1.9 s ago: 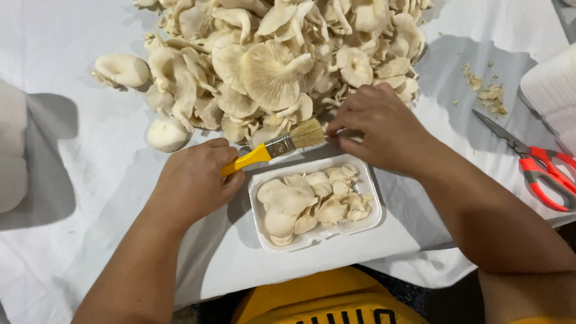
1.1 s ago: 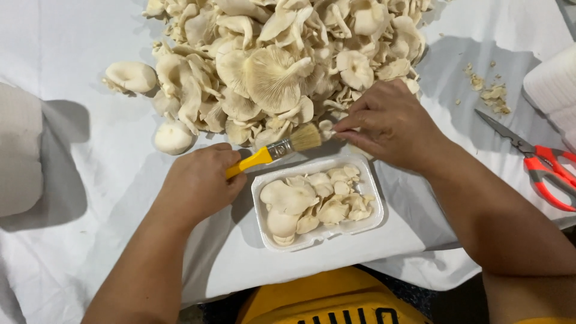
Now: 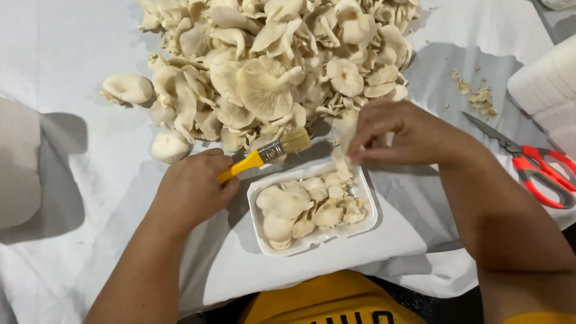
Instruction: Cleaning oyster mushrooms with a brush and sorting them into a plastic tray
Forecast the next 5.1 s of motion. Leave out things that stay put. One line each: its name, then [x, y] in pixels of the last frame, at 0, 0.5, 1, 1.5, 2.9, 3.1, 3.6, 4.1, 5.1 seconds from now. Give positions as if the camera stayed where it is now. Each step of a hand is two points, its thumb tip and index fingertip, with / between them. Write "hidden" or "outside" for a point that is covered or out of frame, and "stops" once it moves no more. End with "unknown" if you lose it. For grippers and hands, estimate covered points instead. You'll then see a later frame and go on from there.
small white oyster mushroom: [342, 166] [353, 187] hidden hidden hidden hidden hidden hidden hidden
broad flat oyster mushroom: hidden hidden hidden hidden [304, 126] [317, 122] [321, 114] [331, 118] [337, 120]
left hand: [233, 179]/[227, 176] [231, 179]/[227, 173] [233, 179]/[224, 179] [234, 180]/[227, 179] [243, 180]/[238, 173] [241, 180]/[236, 172] [244, 178]/[238, 171] [237, 181]/[233, 176] [235, 181]/[231, 175]
right hand: [356, 160]/[351, 159] [361, 192]/[359, 189] [405, 60]/[402, 59] [380, 112]/[377, 107] [331, 138]/[330, 135] [342, 130]/[346, 128] [349, 125]/[352, 120] [355, 124]/[354, 120] [363, 120]/[373, 107]

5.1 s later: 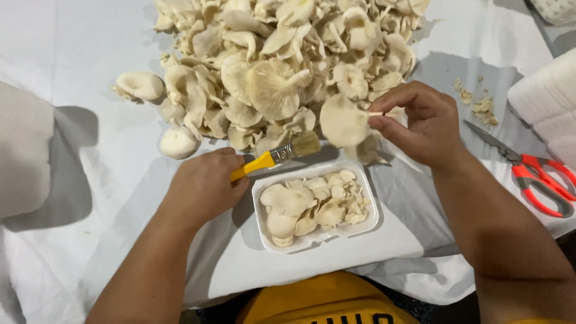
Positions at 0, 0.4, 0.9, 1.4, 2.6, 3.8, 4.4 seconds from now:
broad flat oyster mushroom: [343, 121] [343, 183] [329, 190] stops
tiny cream oyster mushroom: hidden hidden hidden hidden hidden [359, 116] [330, 138]
right hand: [369, 121]/[380, 109] [360, 174]/[361, 167] [343, 178]/[339, 169] [341, 172]/[340, 171] [404, 133]/[404, 126] [373, 121]/[365, 113] [345, 136]/[337, 132]

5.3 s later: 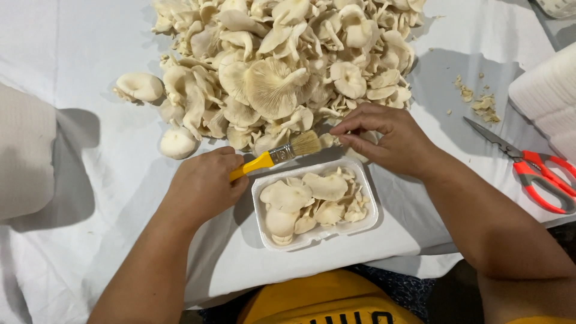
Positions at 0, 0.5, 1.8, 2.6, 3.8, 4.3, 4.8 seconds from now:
tiny cream oyster mushroom: [328, 140] [329, 142] [351, 190] hidden hidden hidden hidden
right hand: [342, 139]/[334, 132] [339, 143]/[330, 137] [352, 190]/[347, 184] [412, 66]/[411, 61] [402, 104]/[401, 104] [386, 98]/[378, 96] [369, 113]/[371, 114]

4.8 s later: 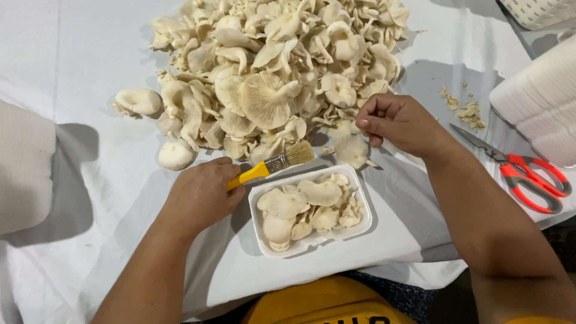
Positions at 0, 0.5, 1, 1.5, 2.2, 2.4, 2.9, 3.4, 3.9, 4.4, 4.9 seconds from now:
small round white oyster mushroom: [353, 128] [346, 127] [344, 132] [321, 151] [326, 145] [320, 150] [352, 162] [343, 178] [345, 183] stops
right hand: [359, 122]/[361, 123] [352, 126]/[355, 125] [354, 139]/[349, 129] [330, 156]/[327, 149] [332, 147]/[331, 141] [327, 153]/[325, 147] [360, 163]/[356, 158] [354, 186]/[357, 182] [393, 104]/[385, 107] [417, 78]/[414, 94] [394, 80]/[385, 75]

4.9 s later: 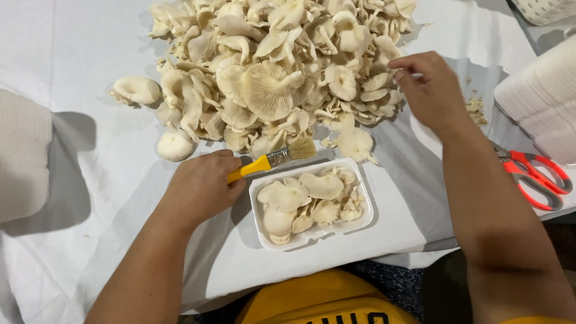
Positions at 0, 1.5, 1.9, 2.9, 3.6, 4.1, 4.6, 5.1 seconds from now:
left hand: [241, 178]/[233, 180] [237, 181]/[239, 169] [239, 181]/[238, 172] [242, 180]/[242, 175] [236, 180]/[237, 171] [241, 181]/[238, 175] [236, 178]/[231, 181] [237, 178]/[231, 181]
right hand: [399, 73]/[390, 68] [375, 103]/[372, 94] [363, 101]/[358, 99] [330, 148]/[326, 145] [334, 144]/[329, 140] [334, 149]/[328, 146] [332, 207]/[327, 208] [316, 212]/[306, 209]

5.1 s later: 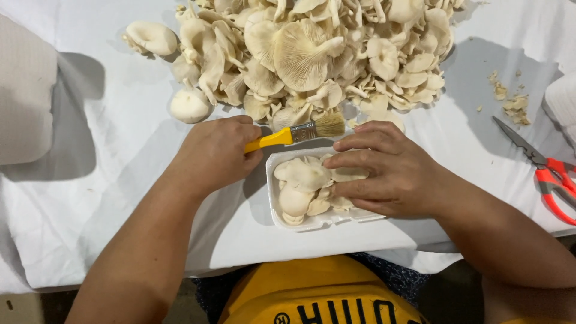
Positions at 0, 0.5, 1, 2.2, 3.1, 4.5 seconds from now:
round-capped oyster mushroom: hidden hidden hidden hidden [393, 92] [358, 93]
right hand: [339, 197]/[330, 192] [375, 149]/[368, 158] [437, 68]/[437, 69] [425, 57]/[426, 54] [403, 87]/[389, 61] [375, 104]/[371, 87]

